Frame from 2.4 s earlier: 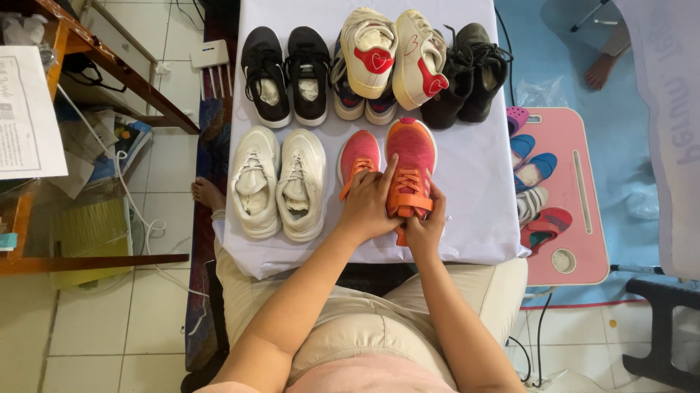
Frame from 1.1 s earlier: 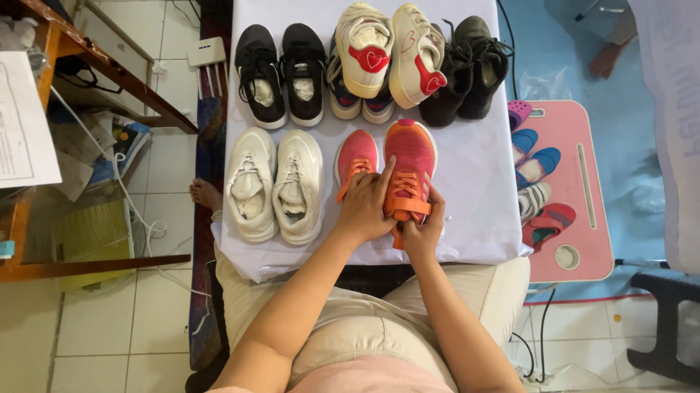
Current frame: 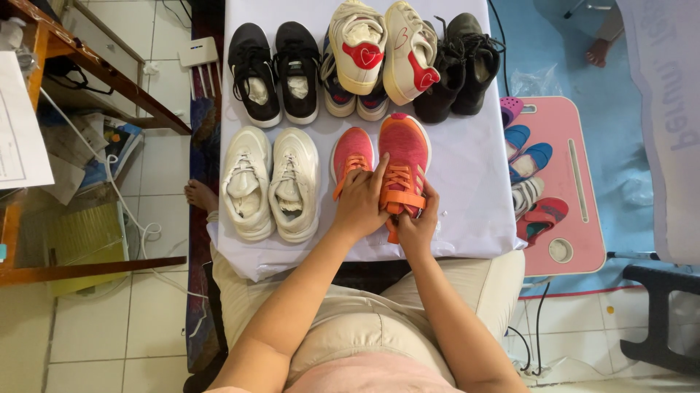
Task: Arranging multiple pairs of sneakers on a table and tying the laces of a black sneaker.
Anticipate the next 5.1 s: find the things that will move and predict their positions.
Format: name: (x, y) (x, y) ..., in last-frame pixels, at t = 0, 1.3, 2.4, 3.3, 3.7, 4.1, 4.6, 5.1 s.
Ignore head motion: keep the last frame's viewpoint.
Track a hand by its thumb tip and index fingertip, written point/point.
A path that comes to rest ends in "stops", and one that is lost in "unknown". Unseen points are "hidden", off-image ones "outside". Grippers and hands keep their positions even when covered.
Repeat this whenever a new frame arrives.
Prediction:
pink and orange sneaker: (404, 166) (406, 166) (410, 183) (412, 184) (412, 184) (412, 185) (353, 156) (295, 46)
pink and orange sneaker: (352, 159) (352, 159) (355, 179) (363, 185) (250, 53) (258, 56) (251, 55) (248, 49)
left hand: (389, 204)/(386, 154) (394, 207)/(390, 155) (383, 228)/(357, 189) (361, 242)/(345, 203) (270, 105)/(243, 77) (274, 108)/(260, 71) (265, 103)/(242, 81) (266, 92)/(241, 74)
right hand: (407, 209)/(426, 181) (407, 212)/(430, 180) (414, 211)/(428, 192) (391, 226)/(414, 203) (393, 228)/(415, 205) (395, 229)/(414, 206) (359, 211)/(370, 188) (288, 100)/(296, 72)

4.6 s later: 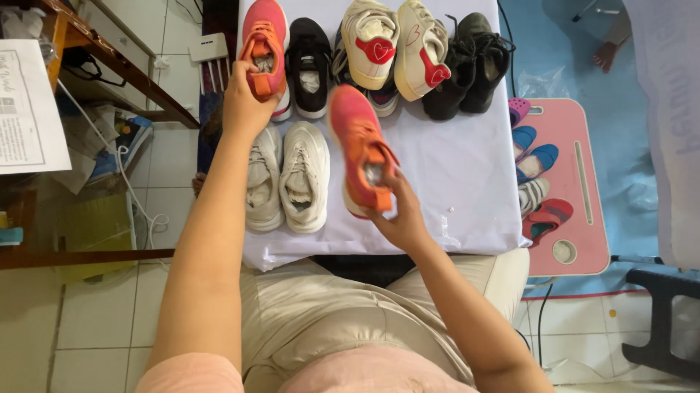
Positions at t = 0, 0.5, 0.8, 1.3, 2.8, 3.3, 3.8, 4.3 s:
pink and orange sneaker: (362, 151) (310, 42) (310, 50) (311, 59) stops
pair of cream sneakers with red heels: (396, 46) (396, 46) (396, 46) (396, 46) (388, 46) (374, 45) (376, 38) (387, 32)
black lace-up shoe: (447, 79) (447, 79) (447, 79) (447, 79) (447, 79) (438, 64) (439, 88) (398, 178)
black lace-up shoe: (482, 62) (482, 62) (482, 62) (482, 62) (482, 57) (482, 55) (486, 79) (447, 165)
left hand: (277, 96)/(256, 74) (279, 86)/(255, 68) (281, 90)/(262, 61) (360, 141)/(351, 116) (411, 81)/(403, 51) (399, 70)/(390, 39) (401, 70)/(393, 33) (415, 69)/(412, 29)
right hand: (367, 205)/(379, 182) (300, 93)/(309, 67) (307, 97)/(314, 54) (442, 97)/(443, 86) (445, 106)/(463, 93) (447, 103)/(463, 91) (455, 116)/(461, 106) (417, 222)/(422, 216)

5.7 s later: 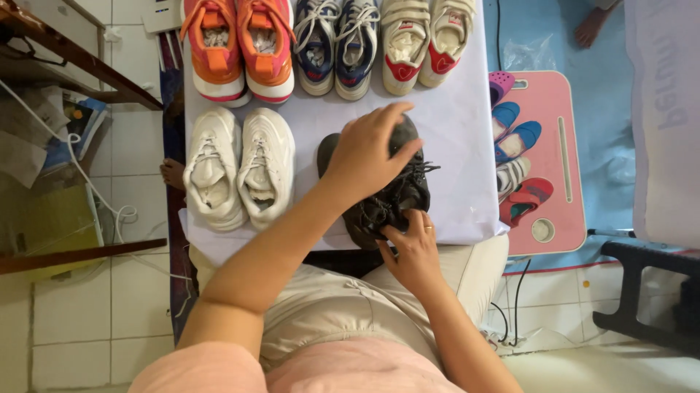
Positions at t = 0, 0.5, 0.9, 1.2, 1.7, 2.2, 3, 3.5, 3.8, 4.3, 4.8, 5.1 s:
black lace-up shoe: (355, 207) (327, 198) (328, 206) (331, 207) (331, 207) (325, 202) (330, 201) (336, 198) stops
black lace-up shoe: (409, 177) (393, 177) (400, 176) (416, 173) (447, 148) stops
left hand: (421, 143)/(413, 105) (390, 230)/(359, 174) (384, 226)/(365, 189) (375, 228)/(363, 195) (372, 229)/(362, 194) (358, 206)/(356, 184) (351, 191)/(348, 194) (343, 170)/(347, 174) (274, 117)/(286, 126) (317, 160)/(320, 152) (352, 200)/(353, 194) (350, 196)/(350, 195)
right hand: (381, 241)/(386, 233) (388, 238)/(390, 226) (415, 213)/(436, 183) (444, 199)/(452, 172) (467, 173)/(502, 150) (350, 208)/(357, 184) (354, 203)/(360, 182) (357, 204)/(367, 178) (359, 206)/(358, 181) (360, 205)/(370, 185) (361, 204)/(364, 204) (361, 204)/(361, 199)

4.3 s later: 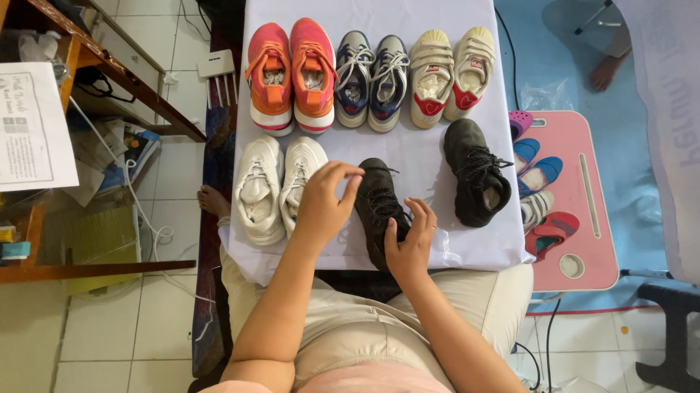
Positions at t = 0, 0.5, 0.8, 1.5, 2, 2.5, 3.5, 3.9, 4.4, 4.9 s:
pair of white sneakers: (279, 191) (279, 191) (279, 191) (279, 191) (279, 191) (282, 190) (327, 161) (412, 60) (387, 60) (392, 61)
left hand: (360, 175)/(363, 168) (387, 215)/(387, 210) (384, 213)/(383, 212) (338, 169)/(345, 174) (336, 172)/(326, 150) (293, 221)/(267, 218) (311, 175)/(290, 170) (415, 52)/(400, 43) (393, 69)/(387, 69) (410, 67)/(394, 71)
right hand: (394, 220)/(404, 201) (395, 220)/(398, 219) (394, 219)/(395, 215) (394, 219)/(399, 204) (393, 219)/(392, 211) (395, 219)/(397, 209) stops

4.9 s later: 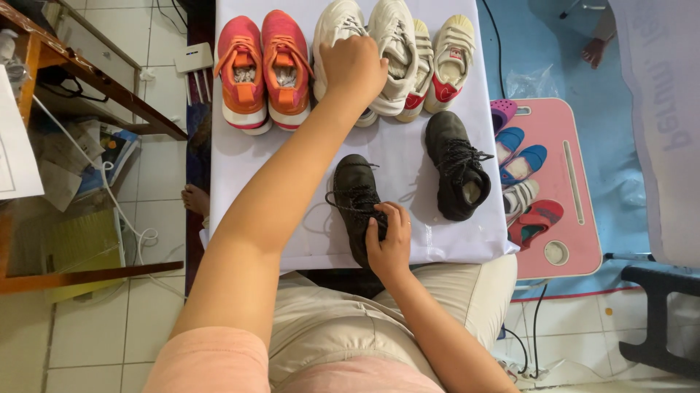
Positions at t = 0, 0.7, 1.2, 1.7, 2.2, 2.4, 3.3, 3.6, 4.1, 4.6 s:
pair of white sneakers: (365, 55) (357, 68) stops
left hand: (384, 60)/(368, 64) (356, 214)/(358, 208) (282, 165)/(290, 169) (347, 215)/(359, 201) (349, 219)/(348, 217) (352, 222)/(348, 219) (261, 157)/(267, 177) (229, 150)/(233, 165) (308, 187)/(295, 166) (354, 222)/(357, 217)
right hand: (375, 220)/(376, 209) (368, 217)/(372, 206) (369, 219)/(375, 198) (368, 220)/(361, 214) (367, 222)/(363, 216) (367, 222)/(363, 217) (367, 222)/(364, 217) (367, 221)/(364, 215) (367, 222)/(367, 212) (367, 222)/(369, 212)

